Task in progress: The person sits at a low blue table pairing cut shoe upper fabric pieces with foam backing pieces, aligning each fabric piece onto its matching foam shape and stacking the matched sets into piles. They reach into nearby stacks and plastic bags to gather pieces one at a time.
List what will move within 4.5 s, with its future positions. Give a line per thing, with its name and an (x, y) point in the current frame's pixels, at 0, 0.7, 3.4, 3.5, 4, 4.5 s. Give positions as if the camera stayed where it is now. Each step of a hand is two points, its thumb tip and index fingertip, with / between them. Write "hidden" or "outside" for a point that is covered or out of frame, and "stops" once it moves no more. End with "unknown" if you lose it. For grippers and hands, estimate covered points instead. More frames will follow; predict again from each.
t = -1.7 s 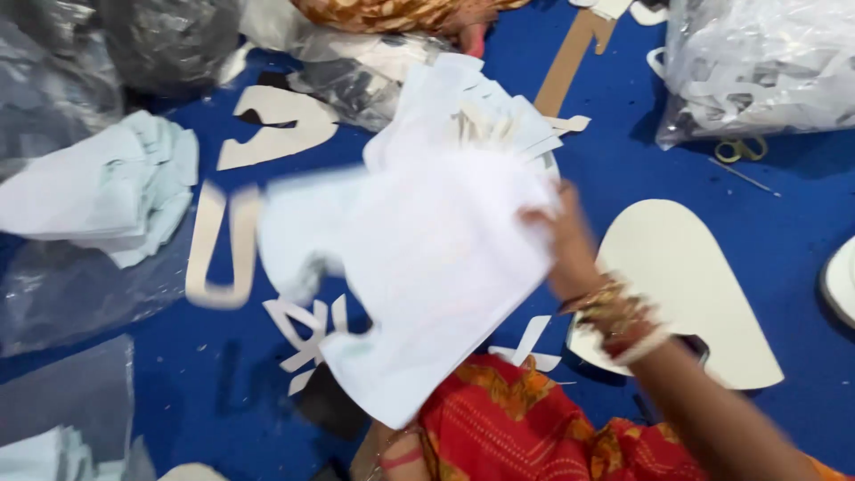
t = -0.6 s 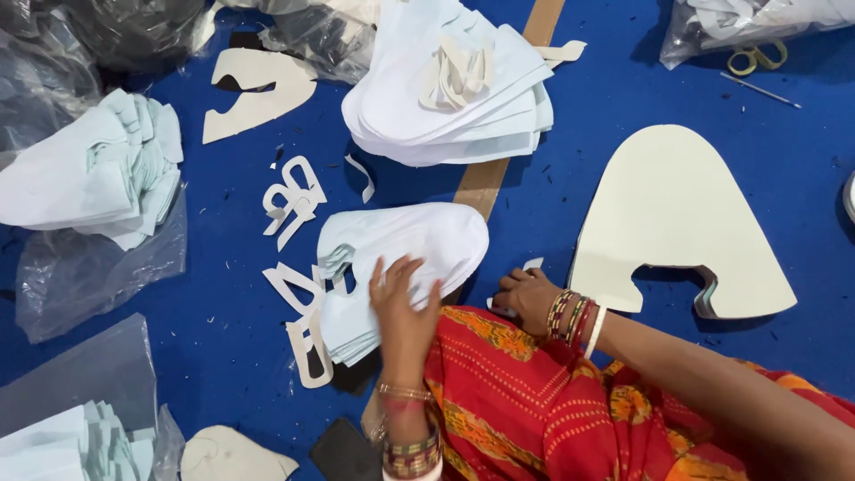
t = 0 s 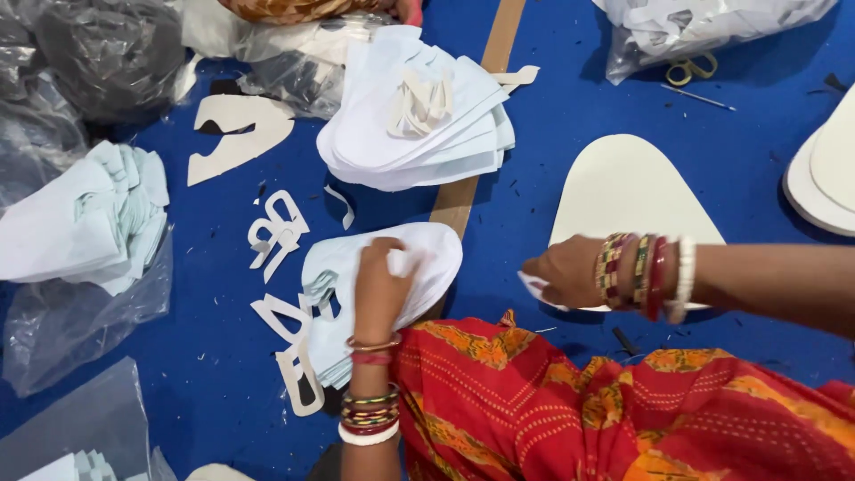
white and mint fabric shoe upper with orange and yellow stripes: (387, 283) (192, 233) (617, 211) stops
cream U-shaped reinforcement strip: (299, 378) (299, 378) (262, 372) (217, 394) (578, 325) (586, 243)
white folded U-shaped strip: (537, 286) (549, 308) (768, 354) stops
left hand: (399, 252)/(391, 247) (218, 290)/(197, 285) (283, 396)/(270, 395) (262, 396)/(245, 403) (596, 280)/(593, 263) (590, 207)/(585, 194)
right hand: (538, 303)/(530, 279) (568, 316)/(558, 311) (705, 248)/(709, 241) (732, 246)/(736, 240) (650, 280)/(639, 272) (632, 206)/(634, 204)

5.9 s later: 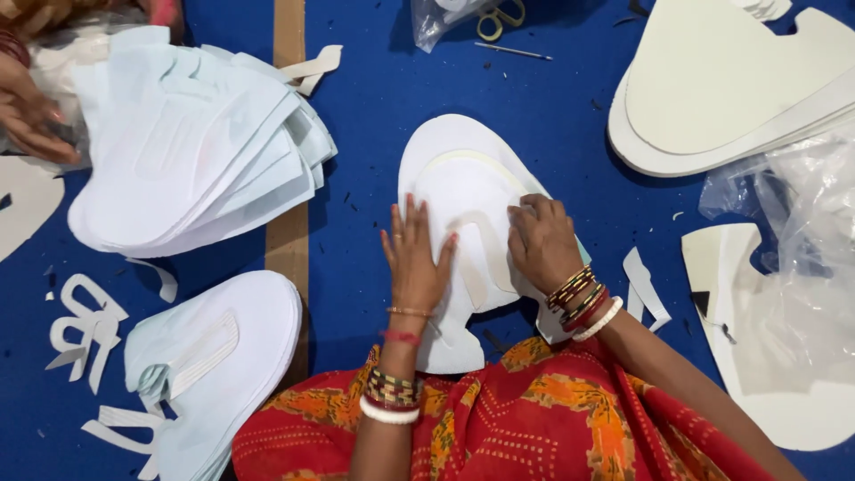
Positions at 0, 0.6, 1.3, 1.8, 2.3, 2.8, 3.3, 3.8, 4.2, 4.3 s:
white and mint fabric shoe upper with orange and yellow stripes: (478, 247) (490, 261) (560, 234) (664, 194) (646, 222) (543, 237) (481, 261) (475, 222) stops
cream U-shaped reinforcement strip: (481, 254) (487, 265) (538, 239) (608, 203) (589, 233) hidden hidden hidden hidden hidden
left hand: (466, 245)/(427, 201) (422, 213)/(407, 210) (450, 188)/(429, 173) (519, 275)/(442, 188) (486, 295)/(414, 229) (501, 363)/(499, 290) (433, 316)/(431, 275) (447, 260)/(417, 229) stops
right hand: (511, 233)/(513, 205) (527, 215)/(534, 209) unknown

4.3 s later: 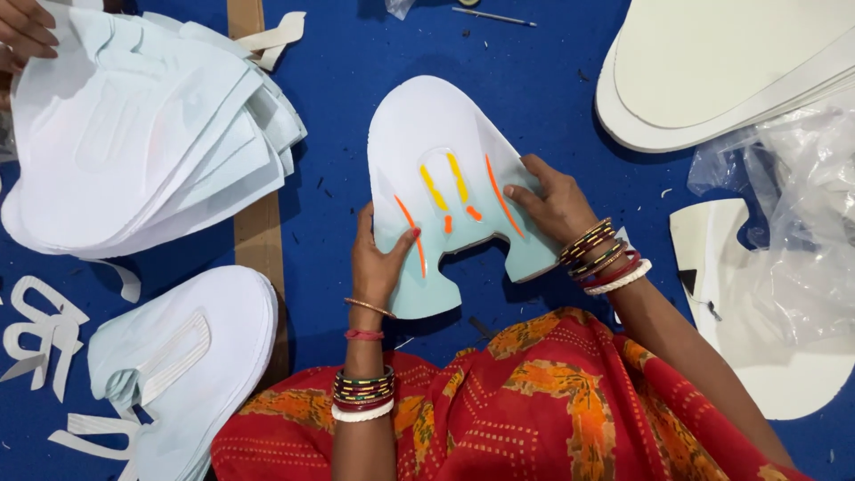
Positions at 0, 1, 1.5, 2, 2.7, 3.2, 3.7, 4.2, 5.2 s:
white and mint fabric shoe upper with orange and yellow stripes: (445, 190) (450, 190) (450, 191) (450, 190) (451, 192) (450, 192) (457, 194) (471, 198) (471, 198)
left hand: (418, 231)/(383, 201) (420, 231)/(386, 203) (420, 230)/(386, 203) (421, 230)/(387, 203) (423, 232)/(390, 205) (421, 232)/(383, 199) (426, 297)/(415, 274) (409, 293)/(388, 300) (498, 219)/(418, 170)
right hand: (506, 187)/(521, 160) (506, 199)/(529, 163) (531, 237)/(550, 171) (534, 252)/(535, 229) (541, 261)/(561, 243) (495, 201)/(505, 166) (439, 220)/(443, 165) (442, 218)/(457, 157) (418, 157)/(402, 123)

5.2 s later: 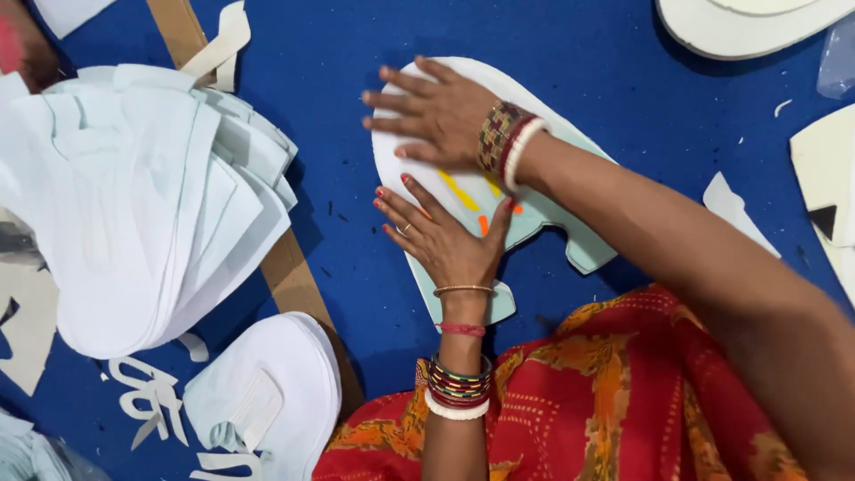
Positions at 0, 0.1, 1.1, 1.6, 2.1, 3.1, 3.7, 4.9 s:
cream foam backing piece: (755, 7) (755, 7) outside (544, 239) (459, 209) (494, 163) stops
white and mint fabric shoe upper with orange and yellow stripes: (265, 401) (265, 401) (265, 401) (265, 401) (265, 401) (288, 403) (295, 401) (291, 412)
left hand: (509, 200)/(397, 179) (510, 201)/(398, 180) (484, 250)/(443, 217) (484, 323)/(453, 286) (405, 307)/(365, 284) (333, 379)/(332, 377) (285, 415)/(283, 415) (339, 383)/(334, 381)
right hand: (396, 156)/(367, 119) (387, 135)/(365, 94) outside outside (525, 163)/(544, 124) (383, 400)/(365, 390) (403, 385)/(351, 382) (367, 378)/(330, 374)

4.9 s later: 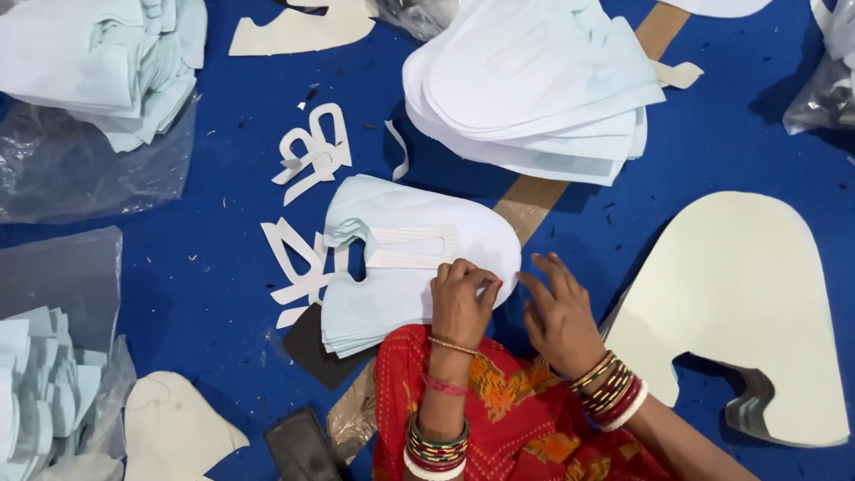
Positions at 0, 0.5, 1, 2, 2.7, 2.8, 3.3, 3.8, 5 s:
white and mint fabric shoe upper with orange and yellow stripes: (414, 257) (417, 260) (412, 259) (417, 249) (414, 245) (418, 245) (429, 265) (391, 239) (694, 331)
left hand: (500, 285)/(495, 280) (500, 296)/(488, 283) (493, 295)/(490, 284) (503, 282)/(497, 274) (397, 249)/(390, 250) (393, 249)/(389, 250) (481, 304)/(466, 261) (358, 249)/(354, 244) (465, 271)/(480, 221)
right hand: (531, 307)/(520, 274) (525, 318)/(508, 286) (524, 322)/(500, 279) (520, 328)/(508, 285) (528, 315)/(513, 283) (522, 303)/(512, 275) (495, 328)/(476, 290) (511, 332)/(476, 290) (811, 368)/(780, 317)

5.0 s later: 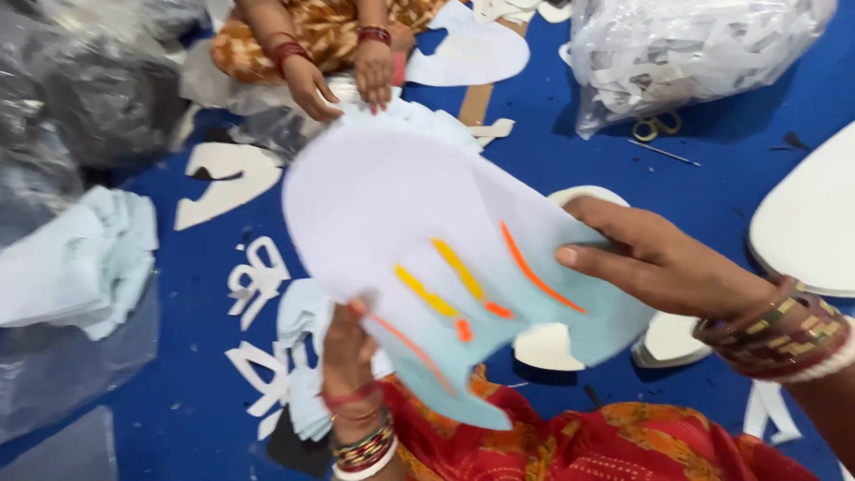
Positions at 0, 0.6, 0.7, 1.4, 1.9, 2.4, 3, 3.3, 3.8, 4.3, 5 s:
white and mint fabric shoe upper with orange and yellow stripes: (448, 261) (576, 317) (568, 308) (586, 246) (827, 249) (730, 271) (593, 266) (594, 275) stops
left hand: (360, 300)/(362, 263) (468, 314)/(503, 301) (474, 314)/(505, 300) (525, 285)/(514, 258) (562, 329)/(514, 274) (559, 324)/(514, 270) (547, 307)/(537, 286) (552, 304)/(541, 289) stops
right hand: (561, 263)/(552, 244) (661, 307)/(644, 297) (662, 305)/(645, 295) (655, 270)/(673, 247) (839, 251)/(851, 250) (784, 296)/(790, 279) (656, 293)/(671, 273) (647, 302)/(667, 277) (649, 299)/(665, 277) (648, 302)/(666, 279) (659, 328)/(680, 268)

